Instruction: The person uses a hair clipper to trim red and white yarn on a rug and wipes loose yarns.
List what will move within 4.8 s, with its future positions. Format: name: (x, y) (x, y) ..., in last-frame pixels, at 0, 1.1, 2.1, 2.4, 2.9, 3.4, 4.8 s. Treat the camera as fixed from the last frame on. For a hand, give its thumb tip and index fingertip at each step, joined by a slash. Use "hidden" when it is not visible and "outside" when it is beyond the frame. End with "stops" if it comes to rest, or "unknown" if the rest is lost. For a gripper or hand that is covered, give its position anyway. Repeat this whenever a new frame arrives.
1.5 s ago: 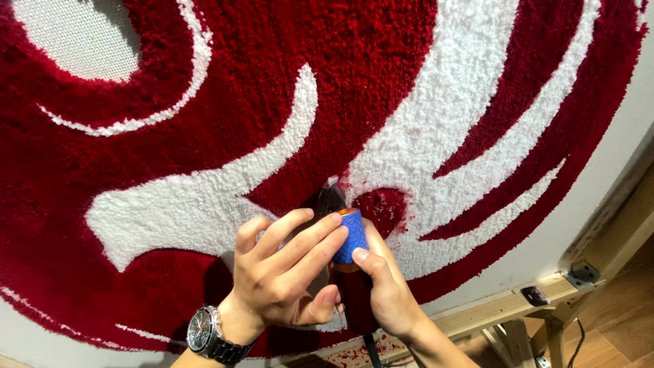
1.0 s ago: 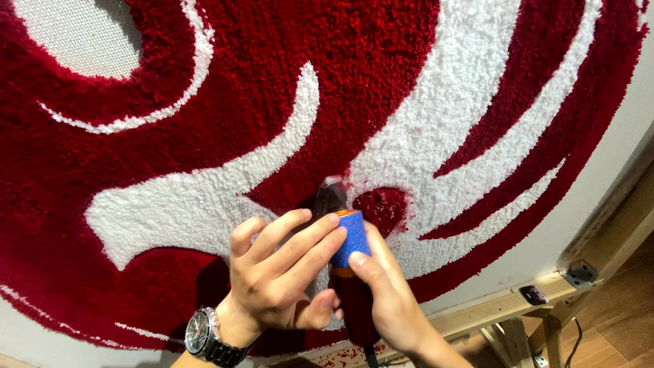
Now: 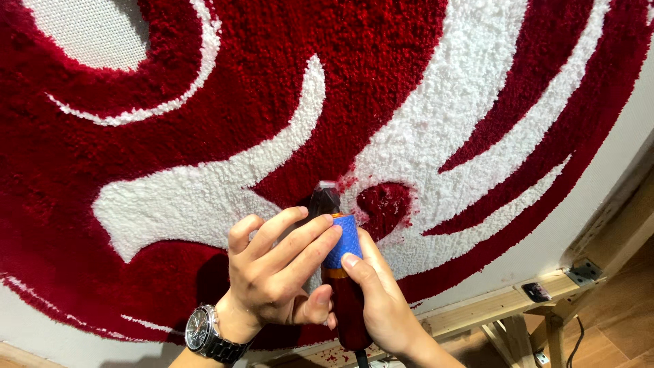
hair clipper with blue grip tape: (343, 263) (349, 252) (347, 255) (347, 252) (351, 246) (354, 242) (350, 256)
left hand: (328, 292)/(339, 231) (336, 283)/(348, 220) (335, 285)/(344, 221) (335, 283)/(346, 219) (338, 279)/(349, 214) (342, 276)/(352, 212) (337, 286)/(347, 227)
right hand: (345, 257)/(329, 227) (356, 246)/(343, 209) (353, 247)/(340, 214) (354, 244)/(341, 207) (357, 240)/(341, 207) (361, 234)/(343, 207) (359, 250)/(338, 214)

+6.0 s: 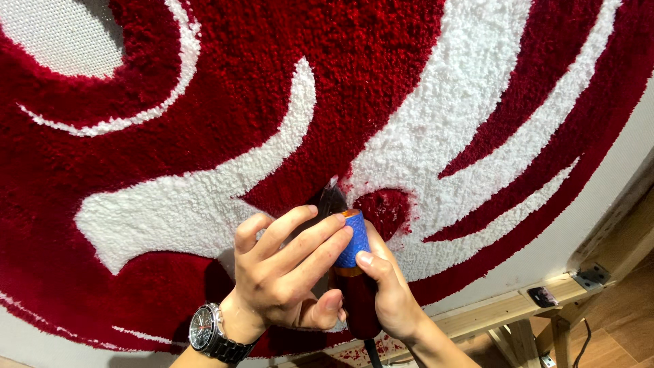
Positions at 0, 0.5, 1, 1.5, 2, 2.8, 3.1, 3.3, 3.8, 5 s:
hair clipper with blue grip tape: (350, 259) (352, 254) (354, 258) (360, 255) (364, 253) (374, 246) (377, 244) (377, 241) (384, 235) (362, 263)
left hand: (337, 297)/(350, 232) (341, 293)/(352, 228) (343, 297)/(354, 231) (350, 298)/(361, 228) (356, 296)/(366, 227) (367, 291)/(376, 220) (370, 289)/(378, 218) (372, 285)/(381, 215) (381, 280)/(389, 208) (349, 308)/(357, 238)
right hand: (358, 253)/(332, 227) (363, 250)/(336, 225) (362, 251)/(335, 225) (368, 248)/(341, 220) (374, 246)/(343, 215) (383, 240)/(356, 207) (386, 239)/(357, 206) (389, 235)/(360, 200) (397, 228)/(368, 190) (367, 256)/(340, 223)

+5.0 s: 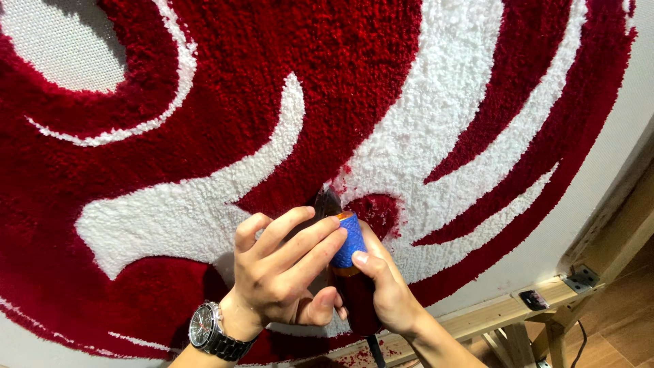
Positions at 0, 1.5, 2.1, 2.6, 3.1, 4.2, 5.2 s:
hair clipper with blue grip tape: (348, 259) (359, 254) (360, 250) (362, 247) (366, 243) (366, 245) (368, 233)
left hand: (334, 296)/(343, 234) (342, 289)/(353, 228) (344, 285)/(353, 223) (346, 282)/(356, 219) (351, 280)/(362, 215) (353, 281)/(362, 217) (361, 272)/(369, 207)
right hand: (354, 253)/(330, 224) (366, 245)/(336, 219) (367, 241)/(342, 215) (369, 238)/(343, 213) (373, 234)/(346, 209) (373, 236)/(344, 212) (377, 225)/(349, 195)

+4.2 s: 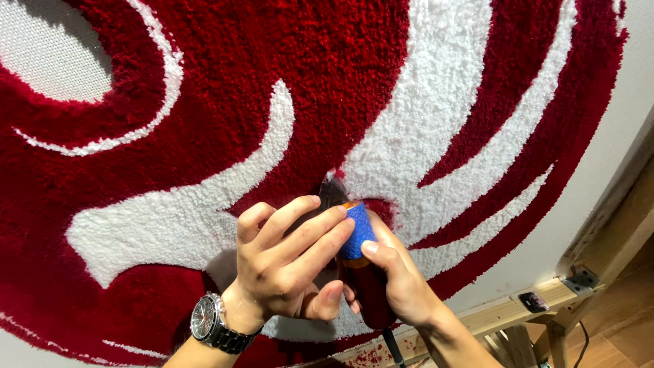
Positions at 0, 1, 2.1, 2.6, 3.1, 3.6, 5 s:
hair clipper with blue grip tape: (356, 251) (357, 240) (354, 249) (358, 239) (362, 232) (375, 224) (277, 304)
left hand: (340, 289)/(350, 224) (347, 280)/(357, 213) (344, 288)/(357, 224) (348, 279)/(362, 213) (354, 272)/(367, 205) (324, 279)/(344, 207) (259, 325)/(276, 268)
right hand: (363, 242)/(336, 218) (367, 231)/(341, 201) (366, 244)/(339, 216) (371, 233)/(346, 198) (375, 228)/(354, 188) (391, 219)/(349, 240) (300, 288)/(264, 289)

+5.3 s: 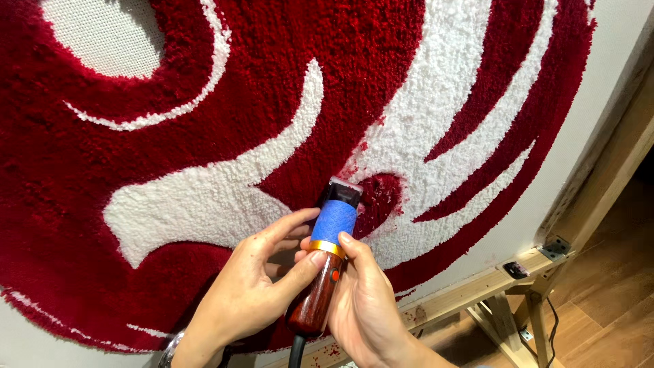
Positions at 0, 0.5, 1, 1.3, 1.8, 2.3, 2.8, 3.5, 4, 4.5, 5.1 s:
hair clipper with blue grip tape: (328, 248) (331, 243) (335, 237) (339, 234) (343, 229) (351, 243) (346, 235) (346, 228) (347, 237) (348, 230) (352, 231)
left hand: (323, 260)/(325, 216) (326, 254)/(325, 210) (331, 248)/(330, 206) (336, 243)/(335, 202) (341, 236)/(338, 196) (345, 245)/(343, 203) (340, 237)/(339, 199) (341, 231)/(339, 194) (343, 231)/(340, 197) (343, 225)/(339, 194) (348, 227)/(343, 194)
right hand: (345, 234)/(309, 241) (348, 229)/(313, 232) (353, 223)/(316, 230) (356, 219)/(320, 227) (359, 216)/(323, 223) (366, 229)/(324, 245) (360, 220)/(323, 231) (363, 214)/(324, 227) (365, 223)/(320, 243) (364, 216)/(320, 234) (368, 218)/(323, 234)

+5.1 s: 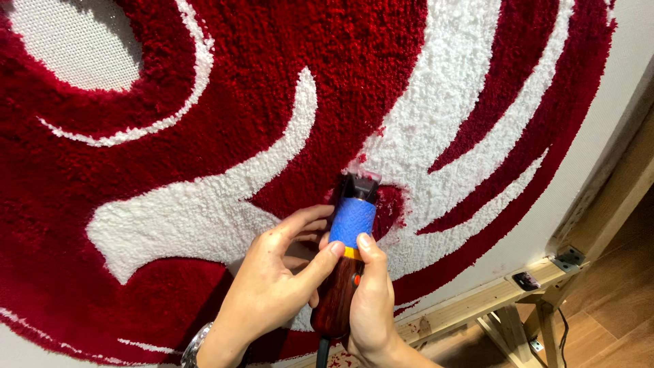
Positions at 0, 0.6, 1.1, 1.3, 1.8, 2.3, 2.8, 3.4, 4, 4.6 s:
hair clipper with blue grip tape: (346, 251) (345, 247) (349, 241) (351, 237) (389, 240) (406, 247) (362, 252) (346, 252) (350, 247) (354, 242)
left hand: (341, 249)/(338, 210) (337, 245)/(337, 208) (340, 239)/(339, 201) (343, 235)/(341, 199) (351, 176)/(339, 152) (365, 195)/(362, 193) (364, 211)/(354, 193) (354, 212)/(345, 194) (358, 208)/(349, 190) (362, 205)/(351, 187)
right hand: (364, 236)/(317, 253) (363, 231)/(317, 246) (368, 226)/(324, 239) (372, 222)/(326, 234) (374, 242)/(384, 204) (407, 235)/(389, 230) (375, 228)/(349, 232) (355, 234)/(343, 210) (361, 225)/(338, 215) (365, 220)/(340, 232)

